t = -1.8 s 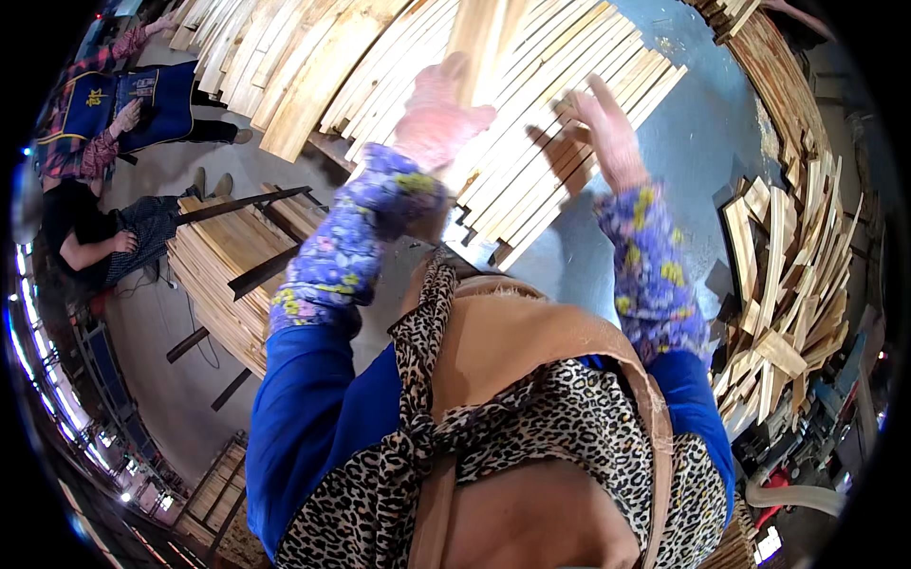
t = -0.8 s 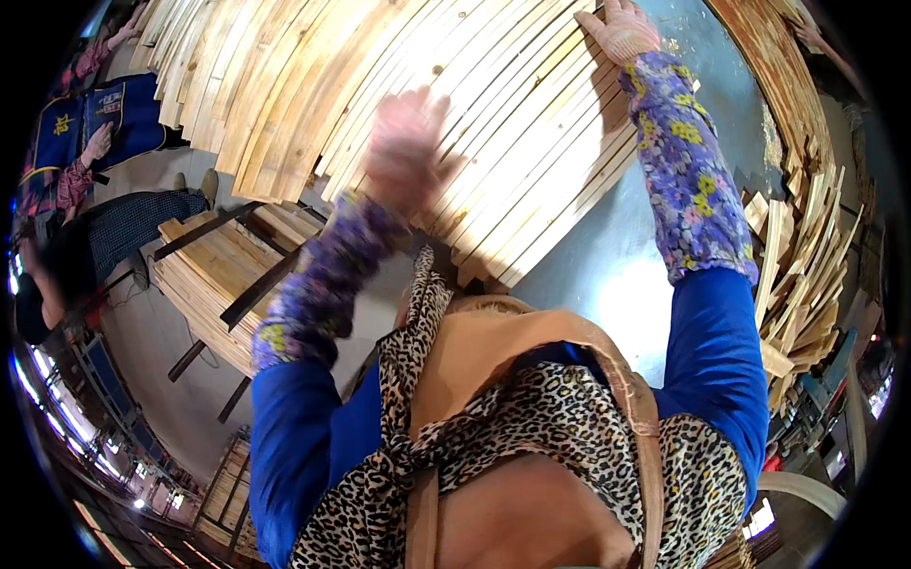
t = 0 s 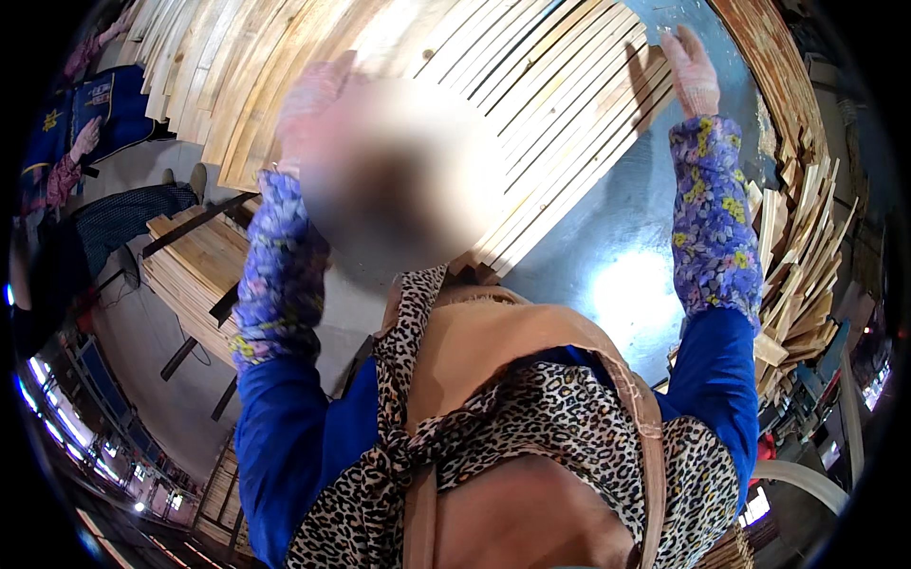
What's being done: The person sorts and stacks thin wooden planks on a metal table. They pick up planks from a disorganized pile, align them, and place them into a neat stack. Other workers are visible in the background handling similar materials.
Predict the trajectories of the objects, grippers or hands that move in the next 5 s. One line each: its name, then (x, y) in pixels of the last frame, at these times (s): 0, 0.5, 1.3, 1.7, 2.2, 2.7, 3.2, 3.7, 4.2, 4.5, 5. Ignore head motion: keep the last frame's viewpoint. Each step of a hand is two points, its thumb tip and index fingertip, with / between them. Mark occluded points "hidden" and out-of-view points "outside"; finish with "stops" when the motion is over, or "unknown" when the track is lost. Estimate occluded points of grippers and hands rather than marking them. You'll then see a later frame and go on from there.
wide tan wooden plank: hidden hidden hidden (761, 354) (757, 338) (746, 356) (744, 301) (673, 210) (630, 189) hidden hidden
tan wooden plank: hidden hidden hidden (734, 325) (723, 312) (698, 346) (622, 247) (629, 231) (612, 190) hidden hidden
pale knotted wooden plank: hidden hidden hidden (746, 273) (746, 273) (746, 273) (746, 273) (613, 106) hidden hidden hidden
pale wooden plank: hidden hidden hidden hidden hidden hidden hidden hidden (682, 348) (682, 348) (686, 389)
left hand: (357, 82)/(346, 55) (492, 186)/(479, 138) (342, 127)/(324, 88) (581, 140)/(572, 92) (735, 282)/(717, 268) (694, 325)/(679, 311) (583, 252)/(567, 242) (602, 224)/(584, 208) (553, 239)/(549, 204) (540, 236)/(540, 202) (646, 267)/(683, 246)
right hand: (662, 31)/(673, 22) (603, 4)/(623, 7) (606, 178)/(624, 163) (560, 192)/(568, 168) (761, 345)/(750, 337) (717, 342)/(719, 338) (690, 280)/(709, 255) (632, 217)/(673, 181) (554, 188)/(558, 186) (580, 227)/(605, 196) (680, 350)/(706, 354)

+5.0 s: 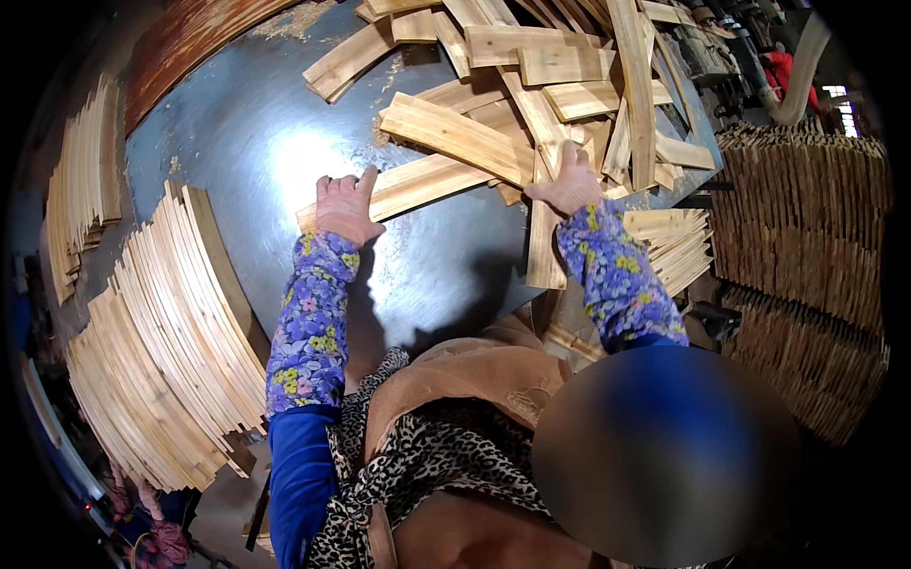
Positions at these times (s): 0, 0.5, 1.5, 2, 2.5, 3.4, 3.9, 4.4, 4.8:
pale wooden plank: (420, 182) (277, 242) (242, 296) hidden hidden hidden hidden hidden hidden
pale wooden plank: (547, 228) (527, 223) (527, 223) (618, 187) (366, 251) hidden hidden hidden hidden
tan wooden plank: (458, 138) (458, 138) (458, 138) (512, 166) (270, 246) hidden hidden hidden hidden
brown-streaked wooden plank: (636, 85) (636, 85) (636, 85) (636, 85) (636, 85) (636, 85) (676, 119) (632, 147) (535, 136)
pale wooden plank: hidden hidden hidden hidden hidden hidden (584, 95) (576, 130) (429, 153)
left hand: (378, 226)/(369, 169) (297, 331)/(280, 325) (292, 328)/(272, 321) (471, 153)/(467, 159) (247, 202)/(238, 204) (209, 240)/(185, 225) (553, 135)/(549, 89) (559, 185)/(536, 146) (429, 314)/(393, 253)
right hand: (531, 192)/(569, 145) (559, 182)/(572, 149) (467, 227)/(479, 175) (649, 294)/(654, 249) (506, 282)/(486, 247) (563, 216)/(581, 190) (629, 194)/(641, 174) (595, 154)/(588, 149) (488, 209)/(503, 157)

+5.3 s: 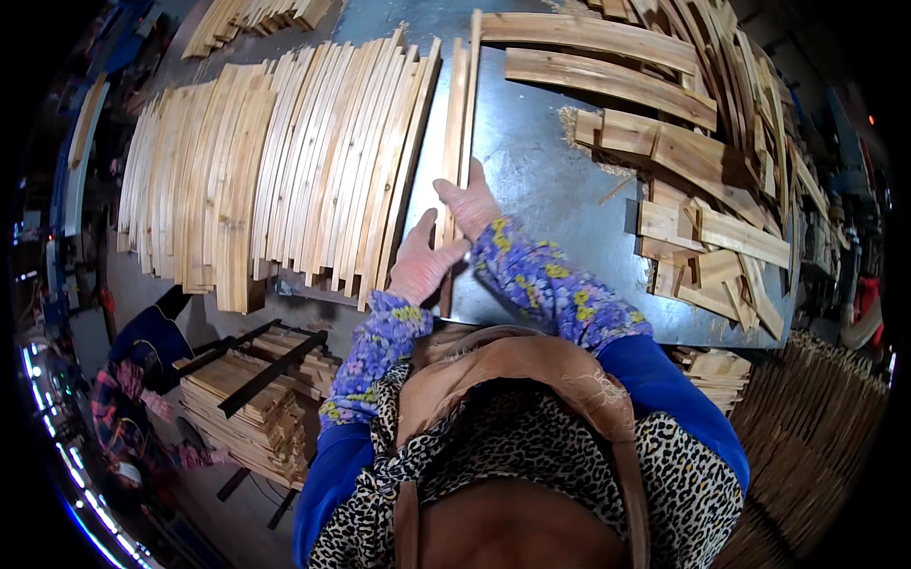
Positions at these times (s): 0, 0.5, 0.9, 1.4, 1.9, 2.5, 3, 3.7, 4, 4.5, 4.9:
brown-streaked wooden plank: (470, 142) (393, 158) (254, 158) (240, 218) hidden hidden hidden hidden hidden hidden hidden
pale wooden plank: (451, 164) (406, 210) hidden hidden hidden hidden hidden hidden hidden hidden hidden
dark-streaked wooden plank: (605, 83) (605, 83) (605, 83) (431, 184) (298, 165) (286, 178) (286, 178) (286, 178) (286, 178) (286, 178) (260, 182)
tan wooden plank: (591, 36) (591, 36) (568, 32) (570, 83) (510, 156) hidden hidden hidden hidden hidden hidden
knotted wooden plank: hidden hidden hidden hidden (608, 93) (633, 96) (601, 113) (387, 144) (380, 171) hidden hidden
wide tan wooden plank: hidden hidden hidden hidden (699, 169) (691, 166) (690, 159) (556, 163) (477, 193) (392, 157) (332, 183)
left hand: (462, 241)/(430, 214) (377, 179)/(380, 132) (252, 214)/(209, 182) (422, 280)/(417, 252) (266, 222)/(257, 198) (531, 103)/(529, 63) (535, 140)/(511, 143) (413, 246)/(392, 242) (402, 243)/(385, 245) (356, 229)/(317, 210) (250, 257)/(255, 254)
right hand: (435, 182)/(469, 165) (459, 222)/(447, 196) (612, 69)/(602, 17) (594, 121)/(586, 72) (498, 198)/(500, 183) (679, 202)/(688, 158) (670, 192)/(666, 144) (564, 127)/(541, 130) (466, 184)/(480, 180) (413, 169)/(417, 150) (371, 131)/(347, 142)

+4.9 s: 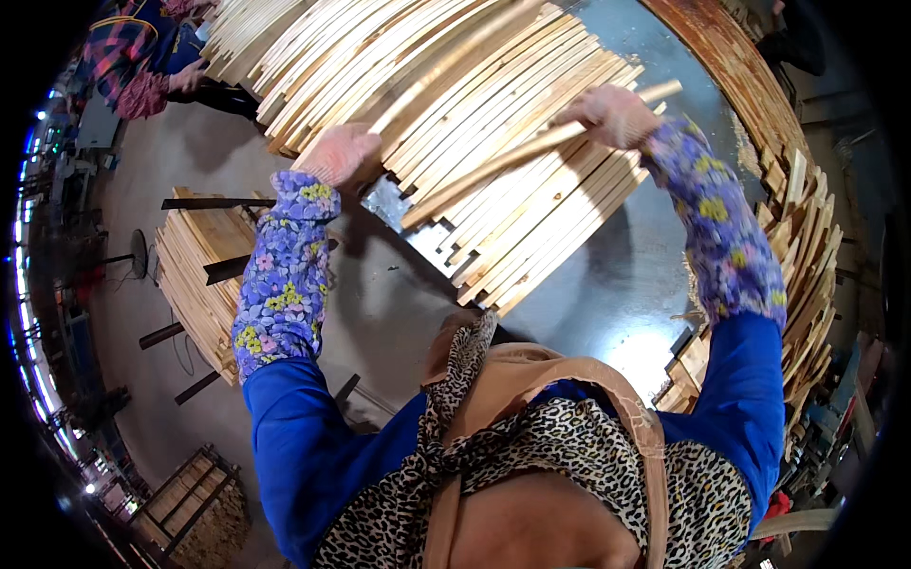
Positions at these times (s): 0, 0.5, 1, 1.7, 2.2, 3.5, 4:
dark-streaked wooden plank: (434, 74) (397, 78) hidden hidden hidden hidden hidden
wide tan wooden plank: (534, 149) (454, 82) hidden hidden hidden hidden hidden
pale wooden plank: hidden hidden (713, 288) (707, 300) (653, 285) (595, 231) (584, 225)
yellowish wooden plank: hidden hidden hidden (717, 387) (728, 386) (659, 341) hidden
left hand: (380, 139)/(375, 136) (391, 148)/(362, 116) (367, 112)/(348, 62) (663, 281)/(679, 245) (570, 347)/(559, 318) (517, 285)/(521, 256) (523, 284)/(503, 258)
right hand: (587, 132)/(557, 119) (472, 75)/(462, 41) (670, 350)/(677, 340) (708, 413)/(732, 386) (716, 416)/(732, 400) (647, 366)/(669, 346) (820, 248)/(824, 232)

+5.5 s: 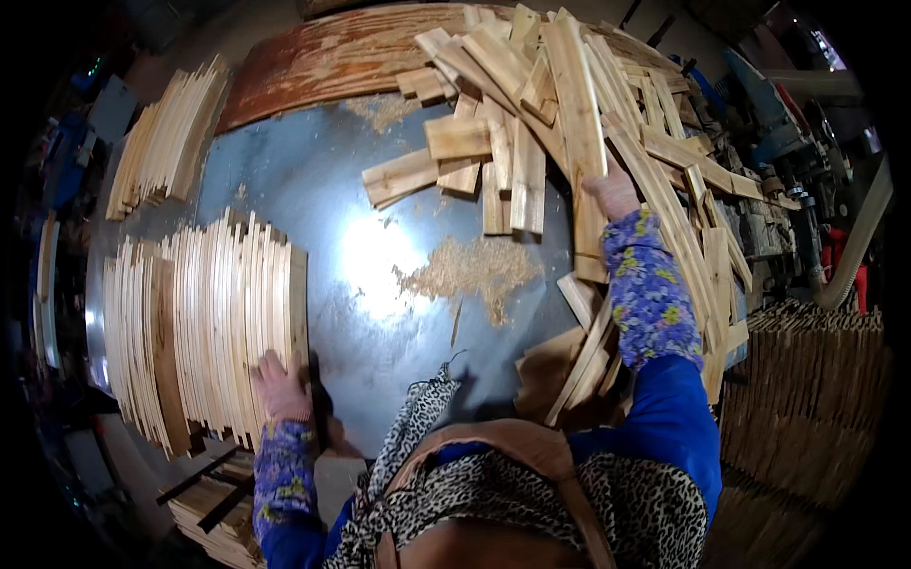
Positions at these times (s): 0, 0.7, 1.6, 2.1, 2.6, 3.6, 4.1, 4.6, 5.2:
wide pale wooden plank: (581, 142) (332, 331) (280, 362) hidden hidden hidden hidden hidden hidden
pale wooden plank: hidden hidden hidden (609, 220) (661, 207) hidden hidden hidden hidden
small bunch of wooden planks: hidden hidden hidden hidden (594, 270) (461, 287) (319, 334) hidden hidden
pair of wooden planks: hidden hidden hidden hidden hidden (635, 259) (613, 242) (461, 300) (327, 343)
left hand: (303, 382)/(289, 352) (386, 347)/(363, 326) (310, 388)/(296, 362) (484, 186)/(478, 151) (469, 223)/(444, 187) (451, 361)/(456, 354) (329, 412)/(294, 388) (439, 373)/(443, 366) (362, 374)/(336, 344)
right hand: (584, 177)/(586, 152) (372, 314)/(388, 295) (319, 384)/(321, 355) (562, 197)/(584, 181) (524, 379)/(526, 358) (471, 340)/(472, 313) (594, 250)/(642, 209) (463, 309)/(486, 299) (367, 403)/(370, 391)

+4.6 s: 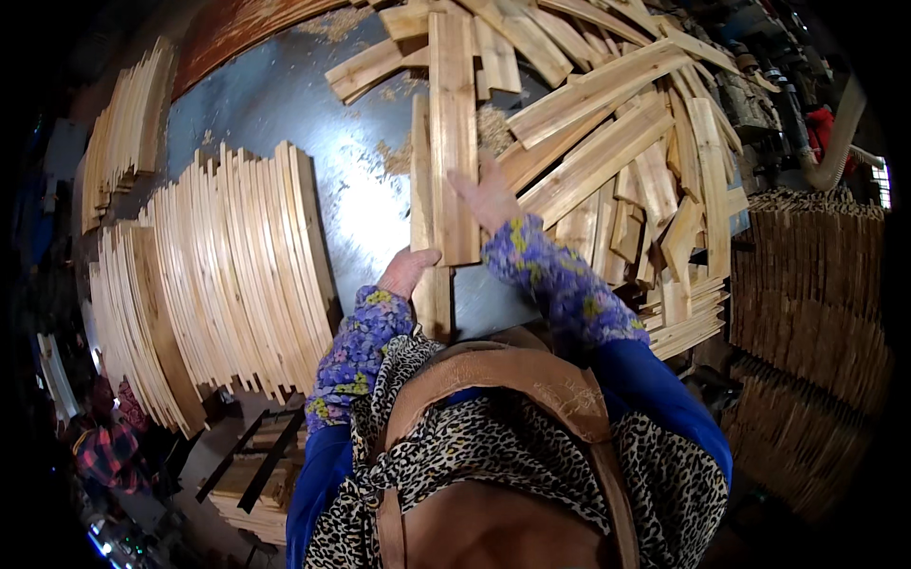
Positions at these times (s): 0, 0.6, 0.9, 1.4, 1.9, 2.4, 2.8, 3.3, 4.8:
pair of wooden planks: (448, 164) (315, 236) hidden hidden hidden hidden hidden hidden hidden
pale wooden plank: (598, 92) (598, 92) (598, 92) (579, 98) (384, 174) hidden hidden hidden hidden
pair of tan wooden planks: (587, 159) (587, 159) (587, 159) (625, 141) (436, 228) (271, 316) hidden hidden hidden
bundle of aligned wooden planks: hidden (272, 258) (272, 258) (272, 258) (272, 258) (266, 323) (258, 296) (289, 225) (299, 212)
left hand: (440, 254)/(442, 251) (358, 266)/(325, 241) (491, 180)/(467, 139) (538, 200)/(537, 193) (411, 304)/(387, 270) (287, 358)/(265, 353) (280, 363)/(274, 360) (277, 251)/(275, 234) (285, 267)/(287, 263)
right hand: (453, 177)/(474, 170) (370, 304)/(371, 293) (553, 210)/(576, 194) (523, 201)/(546, 175) (488, 196)/(469, 187) (351, 222)/(375, 199) (366, 213)/(382, 183) (386, 125)/(380, 144) (438, 183)/(432, 186)

